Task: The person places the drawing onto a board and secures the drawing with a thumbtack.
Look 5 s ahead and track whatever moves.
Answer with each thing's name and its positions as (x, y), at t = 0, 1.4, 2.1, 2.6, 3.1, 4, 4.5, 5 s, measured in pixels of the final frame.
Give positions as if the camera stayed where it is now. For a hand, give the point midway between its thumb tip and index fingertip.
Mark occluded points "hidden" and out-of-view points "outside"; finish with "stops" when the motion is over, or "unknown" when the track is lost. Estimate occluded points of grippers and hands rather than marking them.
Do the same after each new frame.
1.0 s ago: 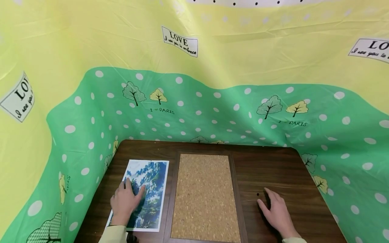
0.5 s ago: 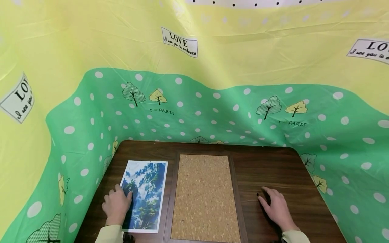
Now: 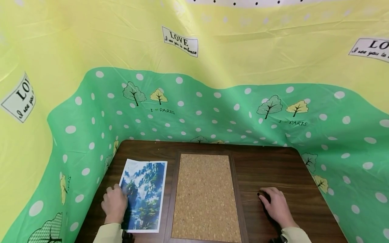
landscape drawing print: (138, 195) (136, 194) (142, 194) (150, 190) (165, 191) (194, 193) (202, 193) (205, 193)
left hand: (125, 194) (116, 196) (123, 194) (131, 190) (148, 190) (177, 191) (184, 191) (187, 192)

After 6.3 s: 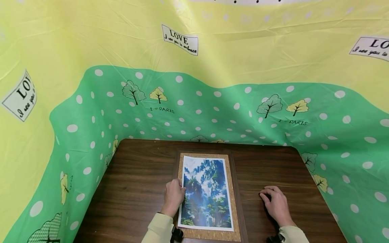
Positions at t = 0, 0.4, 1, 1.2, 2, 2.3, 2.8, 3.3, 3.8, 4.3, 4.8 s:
small dark thumbtack: hidden hidden (241, 178) (234, 172) (218, 161) (215, 161) (212, 159) (208, 159) stops
right hand: (267, 195) (266, 194) (249, 179) (241, 174) (224, 163) (221, 163) (219, 161) (214, 161) stops

